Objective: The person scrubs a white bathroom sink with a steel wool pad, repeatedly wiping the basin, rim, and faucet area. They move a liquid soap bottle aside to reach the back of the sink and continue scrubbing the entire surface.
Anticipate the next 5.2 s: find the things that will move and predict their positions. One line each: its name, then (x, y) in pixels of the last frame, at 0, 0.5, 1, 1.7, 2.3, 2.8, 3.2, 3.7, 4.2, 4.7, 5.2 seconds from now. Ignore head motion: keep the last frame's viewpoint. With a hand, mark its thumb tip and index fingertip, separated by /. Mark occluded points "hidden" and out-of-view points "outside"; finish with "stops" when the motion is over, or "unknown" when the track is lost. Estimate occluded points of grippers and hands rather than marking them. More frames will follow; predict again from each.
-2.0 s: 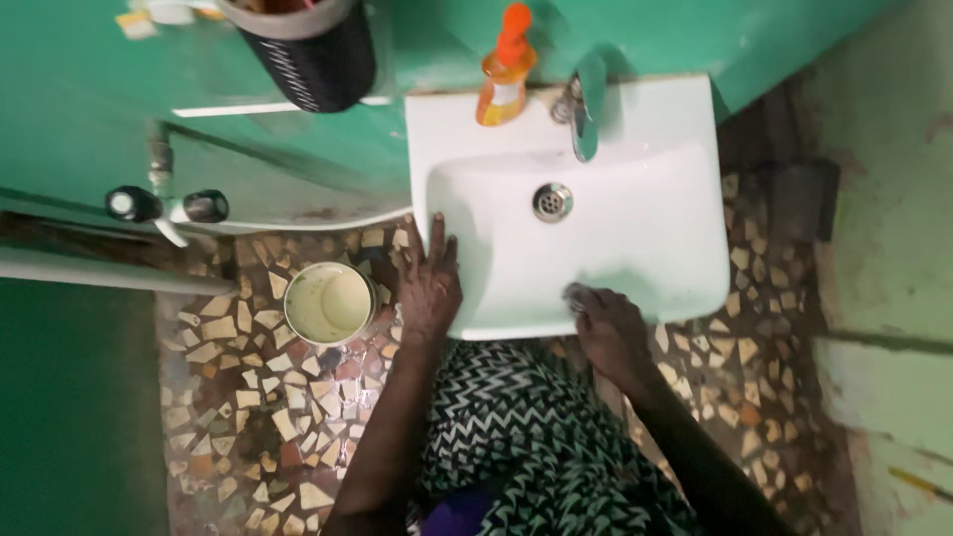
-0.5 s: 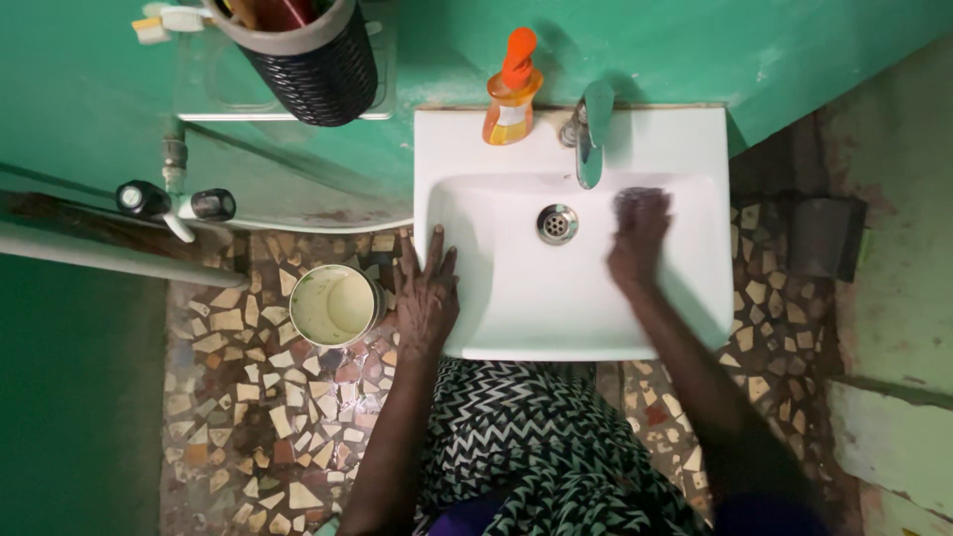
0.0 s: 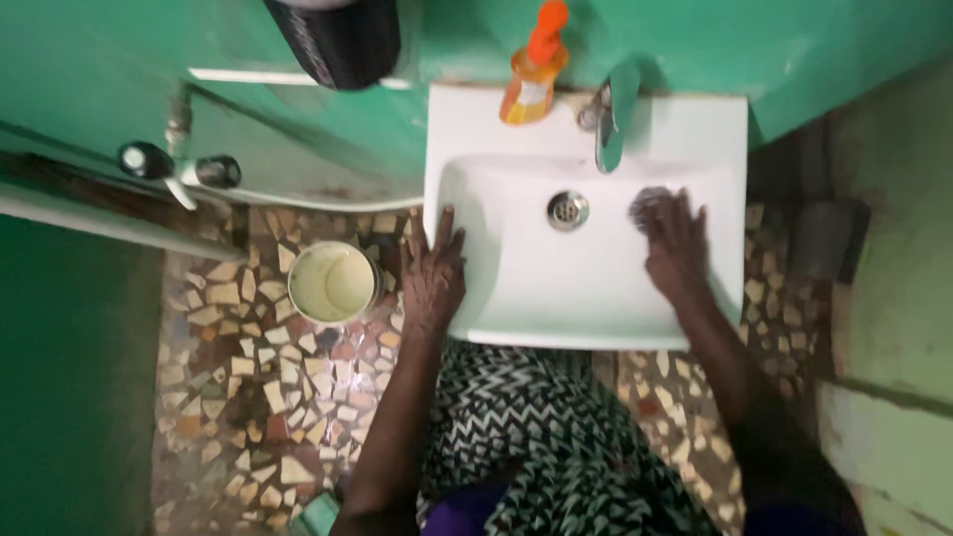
steel wool pad: (649, 208) (676, 307) (588, 299) (621, 284) (681, 292) (585, 283) (483, 265) (635, 190) (475, 243) (470, 282) (616, 297)
left hand: (460, 265)/(461, 237) (456, 266)/(457, 232) (449, 261)/(453, 234) (447, 261)/(461, 237) (448, 258)/(465, 237) (448, 264)/(453, 230) (465, 261)/(454, 228) (460, 263)/(455, 225) (463, 260)/(444, 214) (450, 255)/(446, 214) (433, 264)/(449, 211)
right hand: (659, 245)/(638, 214) (673, 319)/(671, 305) (593, 317)/(574, 300) (635, 306)/(613, 284) (677, 311)/(675, 297) (586, 301)/(575, 281) (489, 307)/(474, 282) (602, 216)/(643, 185) (490, 261)/(469, 240) (468, 323)/(458, 303) (614, 315)/(605, 294)

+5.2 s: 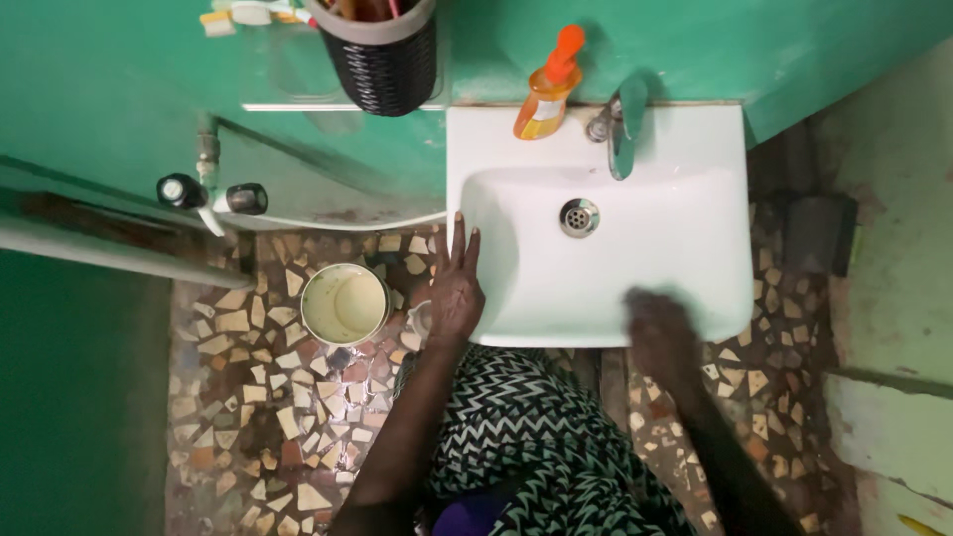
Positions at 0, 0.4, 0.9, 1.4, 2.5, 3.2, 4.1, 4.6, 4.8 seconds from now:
steel wool pad: (637, 302) (646, 300) (668, 215) (691, 128) (741, 252) (524, 310) (558, 246) (511, 232) (520, 240)
left hand: (460, 277)/(475, 225) (467, 271)/(470, 234) (475, 267)/(475, 234) (475, 268)/(473, 236) (475, 270)/(473, 235) (468, 268)/(472, 237) (449, 272)/(440, 227) stops
right hand: (636, 320)/(626, 300) (651, 314)/(638, 299) (635, 163)/(641, 128) (682, 142)/(691, 116) (718, 266)/(754, 241) (543, 330)/(521, 304) (558, 273)/(550, 242) (506, 259)/(505, 220) (509, 225)/(521, 199)

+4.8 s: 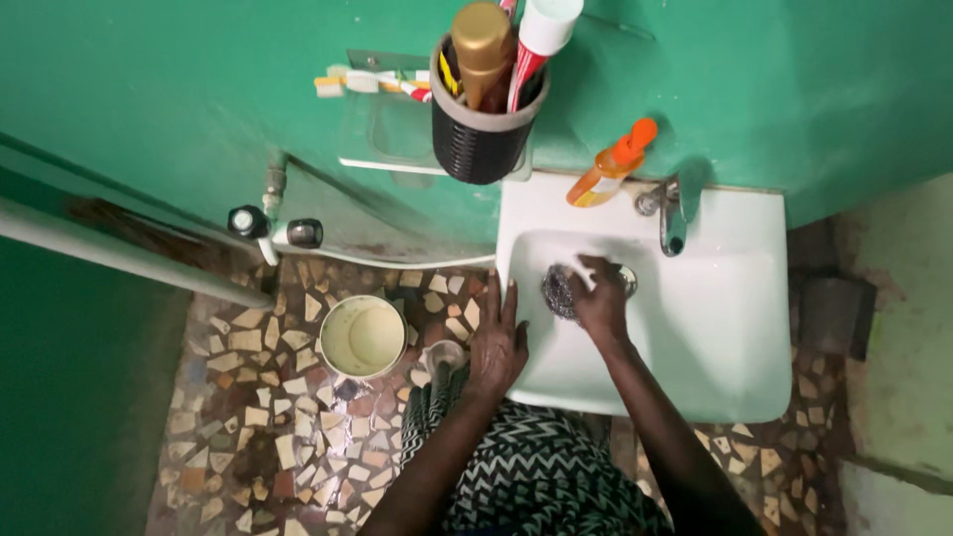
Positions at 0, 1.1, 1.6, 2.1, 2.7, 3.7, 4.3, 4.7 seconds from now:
steel wool pad: (560, 290) (560, 290) (560, 290) (560, 290) (608, 197) (613, 179) (616, 185) (514, 199)
orange liquid soap bottle: (610, 171) (769, 278) (773, 185) stops
left hand: (522, 322)/(510, 277) (529, 319)/(520, 273) (530, 318)/(523, 273) (532, 316)/(524, 269) (535, 330)/(518, 279) (542, 277)/(528, 210) (539, 272)/(526, 213) (524, 262)/(504, 208)
right hand: (567, 275)/(580, 250) (705, 272)/(747, 262) (713, 198)/(779, 181) (585, 308)/(609, 268) (599, 220)/(618, 194) (605, 204)/(622, 178) (605, 213)/(624, 181) (531, 218)/(523, 187)

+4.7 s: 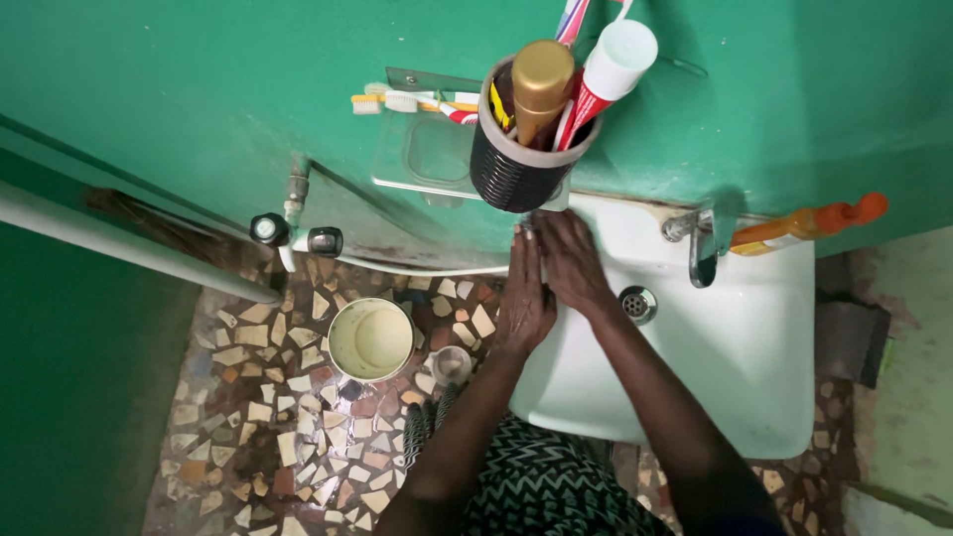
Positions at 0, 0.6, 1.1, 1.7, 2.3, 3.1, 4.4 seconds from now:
steel wool pad: (533, 222) (594, 226) (633, 244) (689, 261) (621, 241) (614, 234) (613, 218)
left hand: (542, 289)/(526, 235) (543, 294)/(540, 242) (543, 293)/(543, 242) (538, 290)/(545, 239) (540, 282)/(543, 236) (540, 284)/(529, 238) (542, 277)/(527, 238)
right hand: (551, 244)/(545, 213) (590, 255)/(599, 226) (623, 270)/(632, 240) (678, 282)/(692, 256) (603, 266)/(610, 237) (605, 254)/(608, 226) (593, 241)/(598, 209)

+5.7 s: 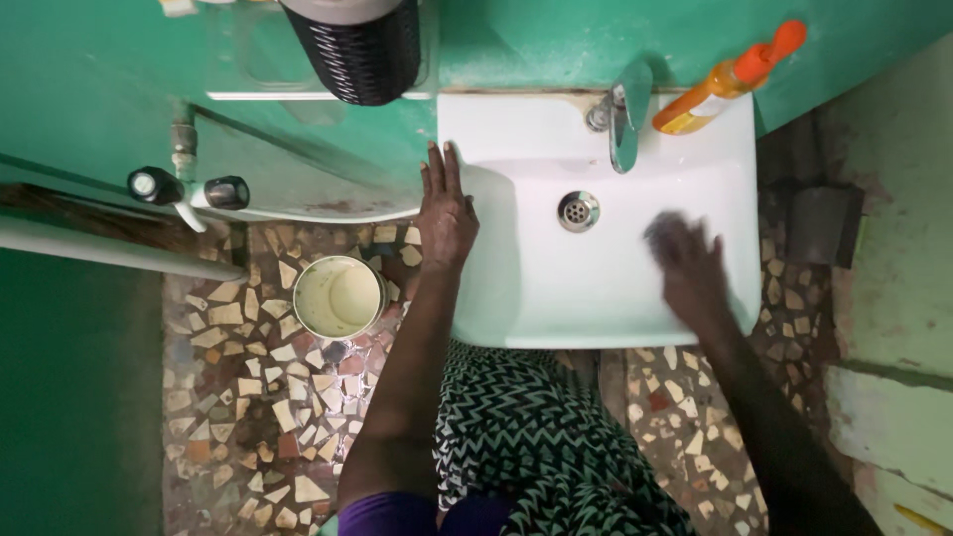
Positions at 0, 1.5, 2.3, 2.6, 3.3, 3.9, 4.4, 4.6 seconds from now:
steel wool pad: (664, 232) (505, 273) (595, 238) (510, 247) (432, 143) (466, 126) (458, 137) (541, 129)
left hand: (467, 201)/(445, 144) (501, 285)/(497, 258) (502, 286)/(493, 250) (502, 282)/(487, 238) (483, 281)/(458, 231) (471, 279)/(452, 228) stops
right hand: (674, 271)/(655, 239) (518, 303)/(506, 271) (593, 270)/(579, 239) (517, 276)/(504, 240) (447, 177)/(435, 144) (483, 153)/(464, 121) (476, 169)/(459, 138) (543, 163)/(538, 127)

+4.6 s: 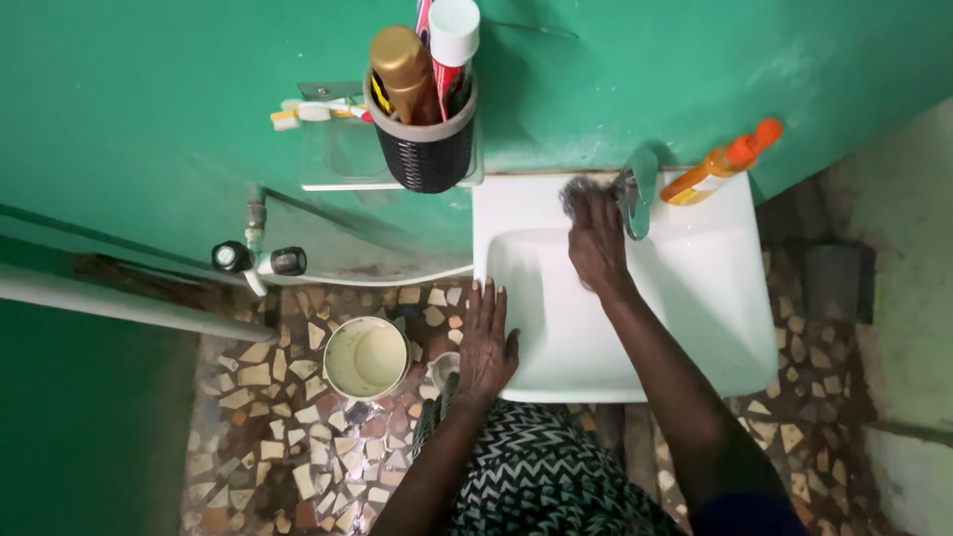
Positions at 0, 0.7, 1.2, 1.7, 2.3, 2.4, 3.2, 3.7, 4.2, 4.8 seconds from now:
steel wool pad: (578, 197) (711, 249) (554, 345) (553, 360) (528, 343) (575, 320) (671, 264) (567, 220) (511, 218) (528, 210)
left hand: (514, 330)/(501, 286) (521, 330)/(508, 285) (522, 324)/(509, 286) (518, 334)/(510, 291) (504, 331)/(516, 292) (498, 333)/(515, 293) (500, 326)/(511, 291) (492, 330)/(498, 287) (486, 335)/(484, 281) (488, 339)/(485, 285)
right hand: (580, 226)/(575, 195) (708, 278)/(711, 250) (562, 374)/(549, 344) (573, 381)/(554, 360) (538, 372)/(525, 339) (583, 350)/(563, 320) (649, 293)/(664, 259) (566, 256)/(565, 221) (510, 235)/(501, 234) (537, 238)/(521, 211)

